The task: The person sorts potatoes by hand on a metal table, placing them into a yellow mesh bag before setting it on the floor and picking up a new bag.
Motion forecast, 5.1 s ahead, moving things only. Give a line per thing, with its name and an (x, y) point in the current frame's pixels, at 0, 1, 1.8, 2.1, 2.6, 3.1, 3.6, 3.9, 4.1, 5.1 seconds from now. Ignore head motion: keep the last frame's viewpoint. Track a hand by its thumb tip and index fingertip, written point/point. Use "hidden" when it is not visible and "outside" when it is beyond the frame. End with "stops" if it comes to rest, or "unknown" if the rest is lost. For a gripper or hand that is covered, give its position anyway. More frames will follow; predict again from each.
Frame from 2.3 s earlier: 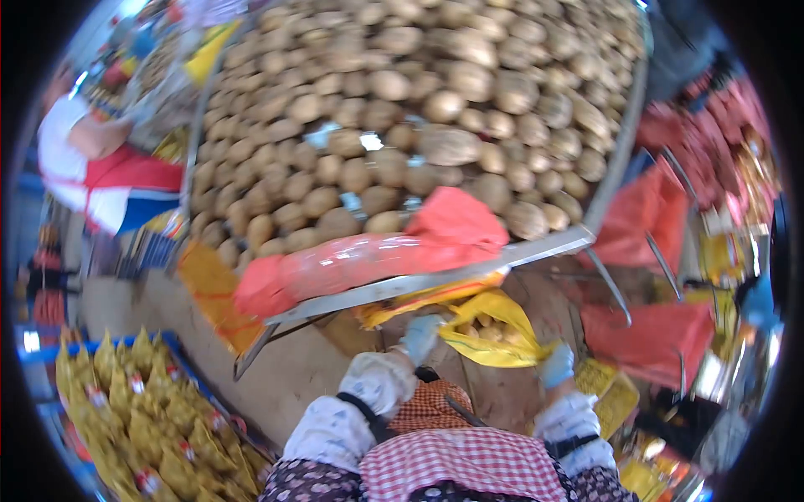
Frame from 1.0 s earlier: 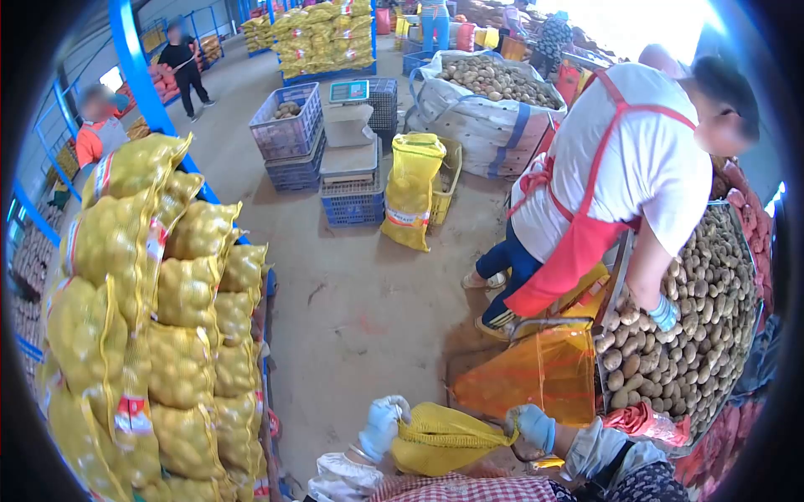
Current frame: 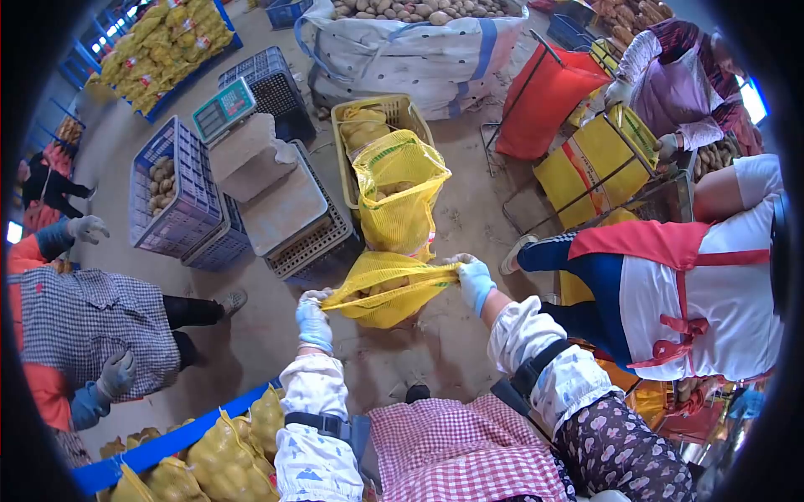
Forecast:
yellow mesh bag with potatoes: (387, 290) (370, 312) (416, 300) (416, 300) hidden hidden hidden hidden hidden hidden
yellow mesh bag with green stripe: hidden hidden hidden hidden (678, 393) (684, 397) (686, 407) (699, 418) (695, 428) (704, 430)
left hand: (318, 297)/(320, 292) (376, 262)/(377, 261) (641, 440)/(632, 436) (670, 437)/(664, 443) (685, 422)/(678, 419) (680, 432)/(679, 427) (682, 402)/(685, 389) (687, 395)/(683, 385) (691, 418)/(683, 419) (703, 426)/(702, 426)
right hand: (451, 267)/(445, 260) outside (608, 483)/(609, 480) (663, 421)/(664, 418) (670, 396)/(669, 395) (682, 402)/(677, 406) (694, 404)/(689, 406) (708, 430)/(710, 426) (703, 428)/(702, 425) (703, 440)/(704, 432)

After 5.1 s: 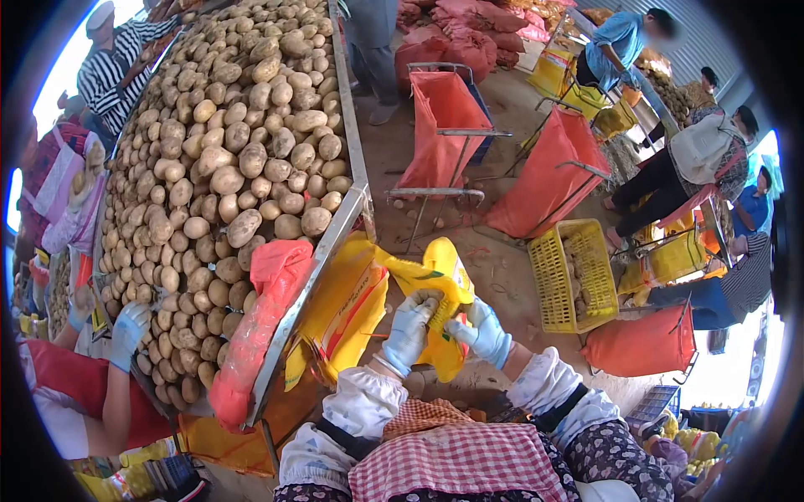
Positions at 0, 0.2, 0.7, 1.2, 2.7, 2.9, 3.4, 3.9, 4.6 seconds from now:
yellow mesh bag with green stripe: (440, 299) (433, 278) (410, 261) (419, 256) (378, 269) (375, 277) (370, 278) (418, 275) (448, 285)
left hand: (425, 298)/(432, 292) (426, 304)/(431, 296) (393, 310)/(406, 318) (391, 303)/(397, 306) (327, 298)/(319, 288) (321, 316)/(315, 305) (327, 345)/(311, 320) (335, 290)/(320, 287) (393, 268)/(399, 263)
right hand: (448, 328)/(442, 300) (432, 298)/(427, 272) (417, 262)/(410, 257) (438, 260)/(427, 258) (355, 305)/(350, 281) (371, 282)/(371, 261) (338, 267)/(329, 269) (455, 266)/(438, 264) (505, 260)/(517, 248)

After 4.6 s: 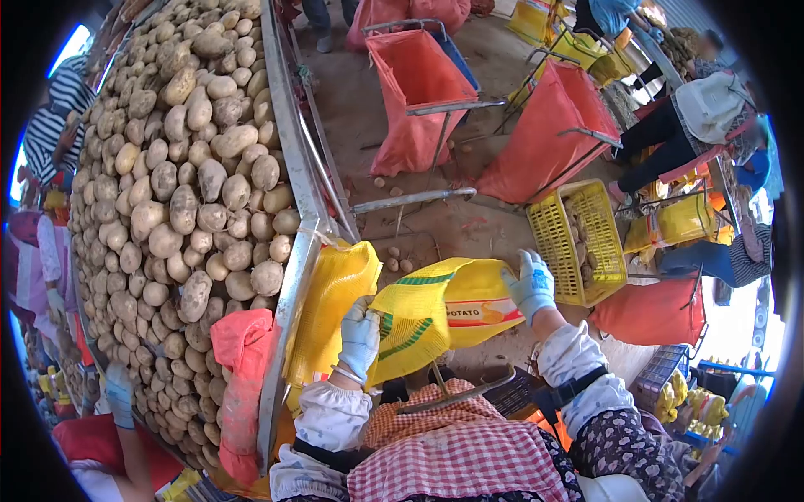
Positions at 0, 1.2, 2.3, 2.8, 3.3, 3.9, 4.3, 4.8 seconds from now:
yellow mesh bag with green stripe: (440, 311) (420, 255) (420, 259) (419, 269) (401, 266) (397, 276) (395, 283) (397, 285)
left hand: (372, 305)/(379, 296) (356, 226)/(346, 220) (359, 249)/(368, 244) (397, 337)/(392, 322) (436, 382)/(438, 357) (396, 384)/(401, 351) (398, 379)/(387, 352) (393, 385)/(388, 351)
right hand: (506, 268)/(519, 250) (454, 209)/(459, 215) (468, 243)/(474, 241) (481, 291)/(469, 262) (467, 361)/(461, 336) (468, 372)/(460, 342) (464, 360)/(459, 341) (467, 376)/(461, 346)

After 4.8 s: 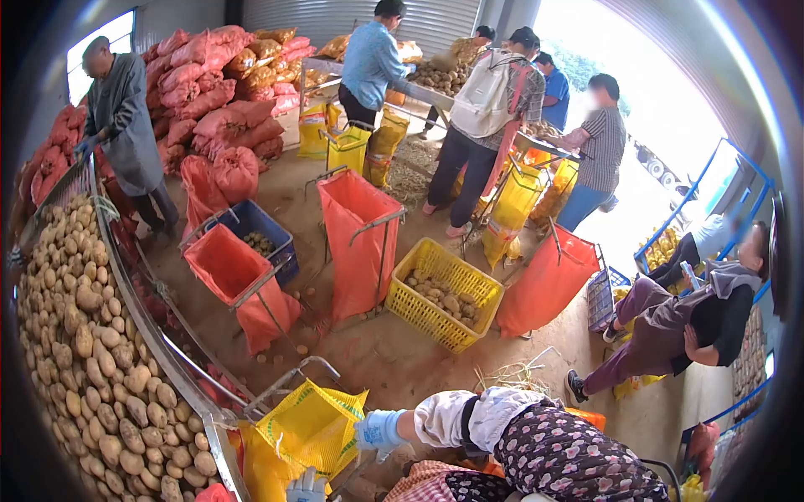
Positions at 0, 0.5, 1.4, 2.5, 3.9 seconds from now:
yellow mesh bag with green stripe: (312, 429) (311, 436) (268, 458) stops
left hand: (339, 496)/(318, 476) (327, 487)/(310, 476) outside/(318, 500) outside outside
right hand: (383, 461)/(364, 444) (373, 449)/(364, 438) (388, 455)/(366, 449) outside/(159, 488) (139, 487)/(140, 480)

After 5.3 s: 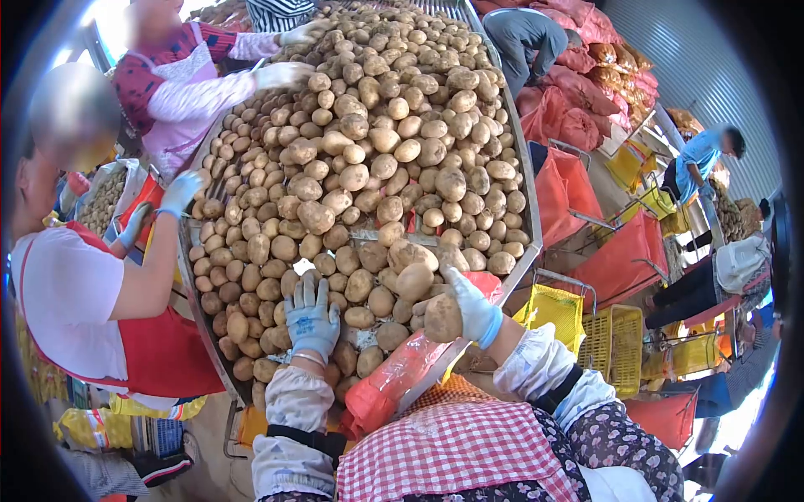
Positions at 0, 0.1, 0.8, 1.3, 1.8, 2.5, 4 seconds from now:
round brown potato: (442, 318) (456, 311) (561, 329) hidden hidden hidden hidden
large oval potato: (415, 281) (415, 281) (424, 258) (462, 266) (428, 284) (439, 272) (447, 273)
left hand: (335, 310)/(325, 283) (341, 313)/(329, 288) (412, 277)/(412, 235) (483, 292)/(432, 242) (459, 299)/(397, 255) (453, 277)/(409, 245) (430, 275)/(423, 249)
right hand: (449, 263)/(414, 285) (463, 266)/(428, 280) (568, 294)/(565, 289) (473, 280)/(449, 242) (428, 257)/(415, 257) (462, 248)/(441, 233) (464, 252)/(461, 218)

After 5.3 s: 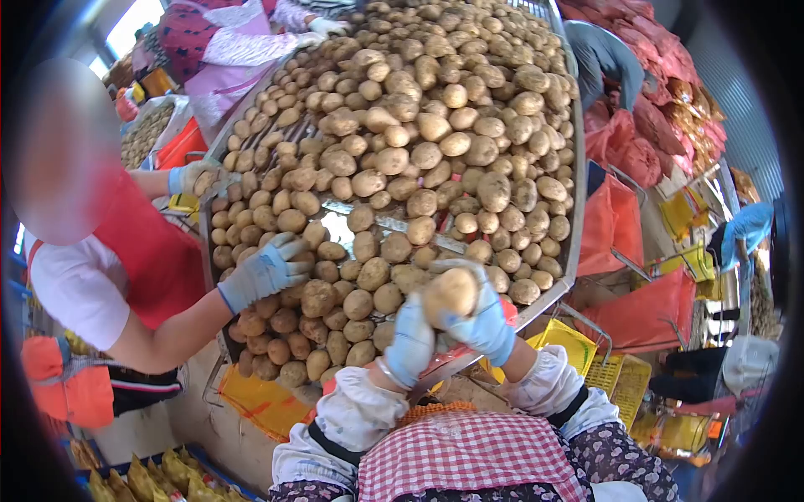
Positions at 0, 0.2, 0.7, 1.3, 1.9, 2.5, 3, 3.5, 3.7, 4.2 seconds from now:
large oval potato: (450, 295) (505, 299) (537, 378) hidden hidden hidden hidden hidden hidden hidden
dirt-speckled potato: hidden hidden hidden hidden hidden hidden hidden hidden (379, 283) (351, 292)
left hand: (434, 301)/(446, 297) (446, 327)/(456, 335) (335, 301)/(305, 268) (336, 362)/(310, 324) (283, 381)/(273, 355) (283, 353)/(263, 324) (291, 335)/(270, 304) (298, 333)/(277, 305) (314, 366)/(296, 331) (304, 364)/(287, 333)
right hand: (443, 314)/(454, 260) (529, 279)/(508, 262) (577, 328)/(582, 306) (395, 306)/(398, 289) (345, 358)/(338, 325) (311, 370)/(307, 353) (325, 348)/(318, 326) (359, 289)/(361, 263) (365, 290)/(366, 279) (360, 275)/(353, 272)

